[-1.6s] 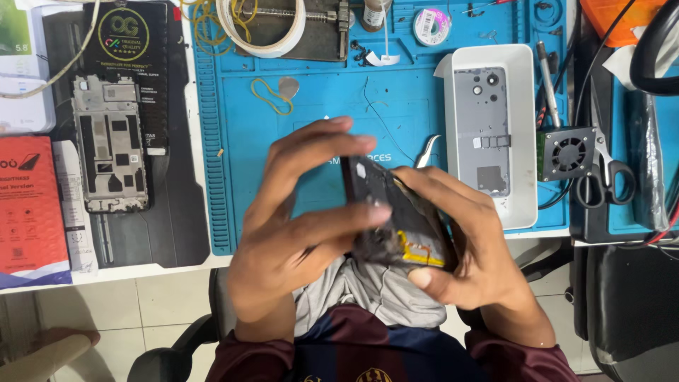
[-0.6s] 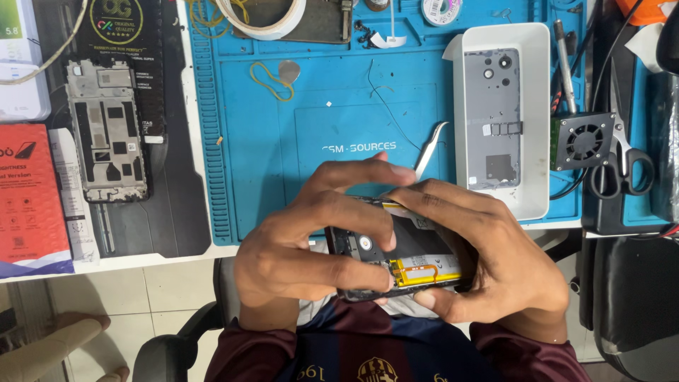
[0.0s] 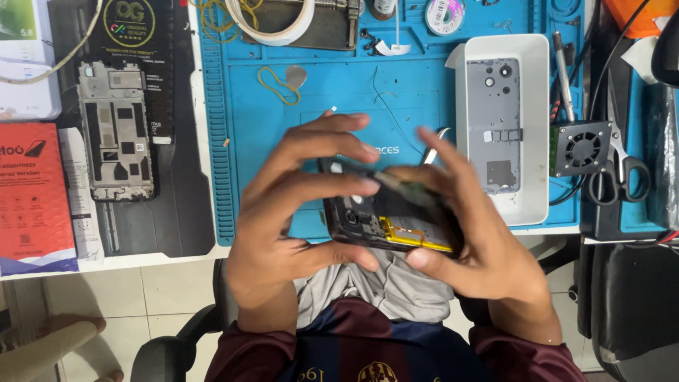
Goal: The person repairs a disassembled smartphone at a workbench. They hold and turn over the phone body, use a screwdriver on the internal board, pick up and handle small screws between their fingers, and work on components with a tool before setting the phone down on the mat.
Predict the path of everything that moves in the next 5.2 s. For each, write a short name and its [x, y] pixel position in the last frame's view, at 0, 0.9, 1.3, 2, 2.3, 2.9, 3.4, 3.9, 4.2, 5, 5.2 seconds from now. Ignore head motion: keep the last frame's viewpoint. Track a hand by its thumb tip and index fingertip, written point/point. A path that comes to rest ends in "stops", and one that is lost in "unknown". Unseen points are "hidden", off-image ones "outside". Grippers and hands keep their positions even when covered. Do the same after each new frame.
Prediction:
opened black smartphone: [393, 210] [408, 171] [408, 171] [403, 170] [402, 172] [435, 196] [388, 198] [399, 174] [383, 170] [325, 140] [339, 151]
left hand: [381, 273]/[371, 185] [344, 188]/[328, 186] [370, 195]/[356, 178] [373, 184]/[361, 170] [340, 179]/[331, 170] [370, 234]/[360, 199] [334, 249]/[342, 161] [357, 159]/[330, 90] [343, 159]/[313, 95] [288, 136]/[246, 89] [277, 131]/[258, 93]
right hand: [409, 257]/[426, 136] [382, 218]/[533, 169] [380, 217]/[547, 175] [375, 211]/[533, 171] [375, 206]/[519, 171] [404, 194]/[495, 211] [379, 227]/[463, 166] [470, 163]/[372, 165] [444, 158]/[356, 169] [394, 177]/[377, 153] [396, 174]/[372, 157]

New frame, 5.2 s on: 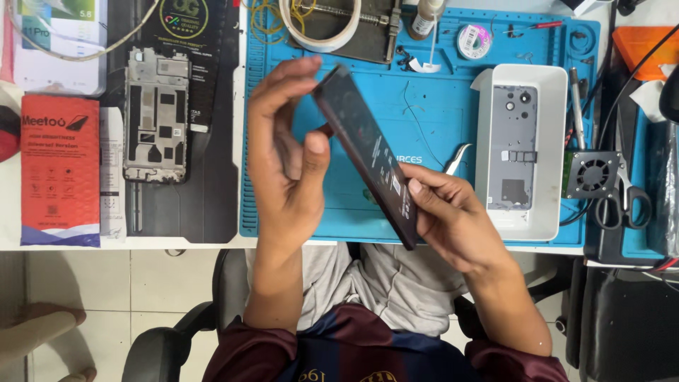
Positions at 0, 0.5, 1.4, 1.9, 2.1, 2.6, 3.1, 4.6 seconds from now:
opened black smartphone: [368, 155] [415, 145] [323, 167] [333, 156] [329, 154] [341, 157] [336, 190] [350, 192]
left hand: [325, 127]/[309, 91] [343, 141]/[326, 102] [251, 161]/[256, 68] [283, 171]/[310, 108] [268, 160]/[295, 89] [263, 179]/[283, 108] [289, 226]/[290, 144] [469, 178]/[487, 155]
right hand: [415, 184]/[391, 166] [526, 135]/[442, 136] [371, 227]/[362, 176] [371, 222]/[376, 212] [352, 222]/[422, 181] [372, 224]/[433, 133] [385, 240]/[381, 162] [474, 259]/[473, 230]

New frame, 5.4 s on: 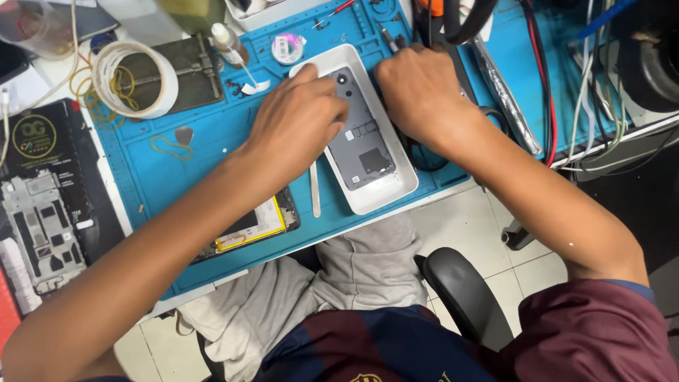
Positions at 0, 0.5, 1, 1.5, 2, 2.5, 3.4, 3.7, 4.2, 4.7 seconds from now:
silver screwdriver with red cap: hidden hidden [400, 70] [287, 242] [233, 263] [227, 263] [194, 180] [198, 181] [188, 199] [185, 200]
left hand: [336, 128]/[336, 124] [325, 114]/[334, 115] [331, 120]/[324, 105] [257, 249]/[254, 242] [225, 266]/[216, 257] [216, 266]/[205, 256] [181, 211]/[184, 198] [188, 208]/[190, 198] [105, 191]/[110, 185] [124, 193]/[125, 188]
right hand: [393, 86]/[397, 84] [388, 81]/[384, 69] [408, 21]/[416, 8] [322, 222]/[322, 213] [264, 243]/[247, 240] [266, 230]/[233, 246] [208, 179]/[174, 156] [213, 182]/[179, 160] [204, 199]/[165, 183] [201, 200]/[160, 184]

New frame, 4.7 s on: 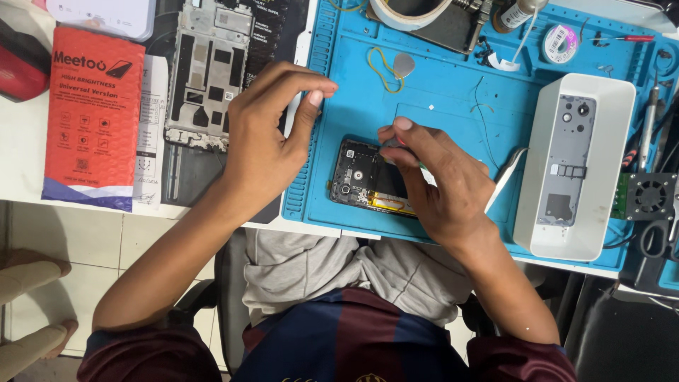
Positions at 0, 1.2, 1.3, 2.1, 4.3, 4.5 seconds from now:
silver screwdriver with red cap: [393, 141] [394, 156] [389, 154] hidden [539, 268] [561, 266]
left hand: [321, 90]/[329, 85] [353, 163]/[368, 151] [352, 162]/[368, 150] [338, 146]/[346, 132] unknown
right hand: [389, 145]/[403, 117] [376, 160]/[402, 143] [377, 157]/[396, 144] [362, 152]/[361, 125] [509, 263]/[555, 250] [531, 256]/[578, 244]

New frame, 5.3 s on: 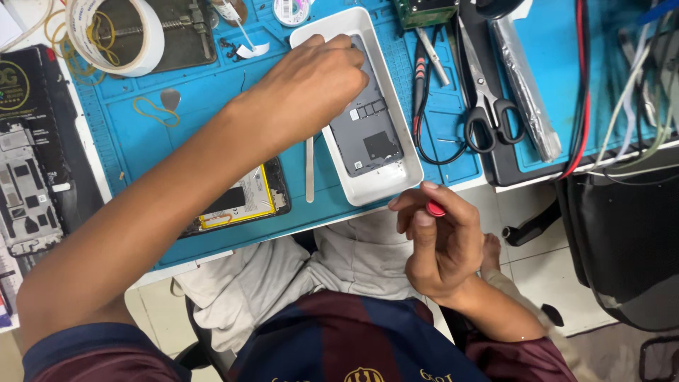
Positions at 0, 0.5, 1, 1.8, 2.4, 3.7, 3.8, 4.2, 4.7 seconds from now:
silver screwdriver with red cap: [426, 208] [506, 218] [560, 197] [179, 219] [142, 213] [133, 184] [134, 185] [126, 186] [136, 190]
left hand: [338, 94]/[342, 94] [341, 92]/[348, 88] [345, 112]/[341, 99] [187, 220]/[184, 213] [176, 216]/[169, 211] [168, 202]/[161, 180] [177, 206]/[166, 182] [186, 211]/[165, 179] [187, 207]/[115, 158]
right hand: [425, 213]/[430, 185] [503, 211]/[534, 185] [585, 186]/[636, 153] [187, 220]/[184, 196] [148, 219]/[151, 182] [145, 185]/[104, 161] [146, 185]/[104, 159] [141, 192]/[92, 163] [142, 193]/[96, 170]

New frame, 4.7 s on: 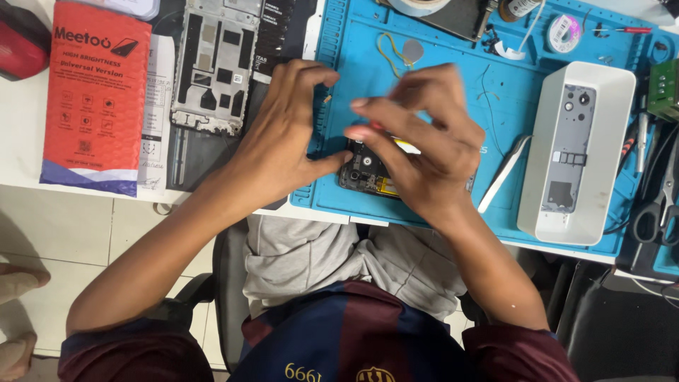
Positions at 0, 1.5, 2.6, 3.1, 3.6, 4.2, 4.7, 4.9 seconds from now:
silver screwdriver with red cap: [371, 128] outside [673, 270] [667, 265] outside [467, 195] [427, 188] [424, 184]
left hand: [343, 156]/[331, 78] [529, 143]/[534, 140] [529, 143]/[546, 142] [540, 149]/[541, 146] [553, 158]/[557, 138] [360, 176]/[363, 168] [360, 178]/[358, 167] [355, 178]/[357, 171]
right hand: [359, 131]/[362, 92] outside outside outside outside [464, 191]/[519, 187] [444, 186]/[485, 181] [437, 179]/[478, 170]

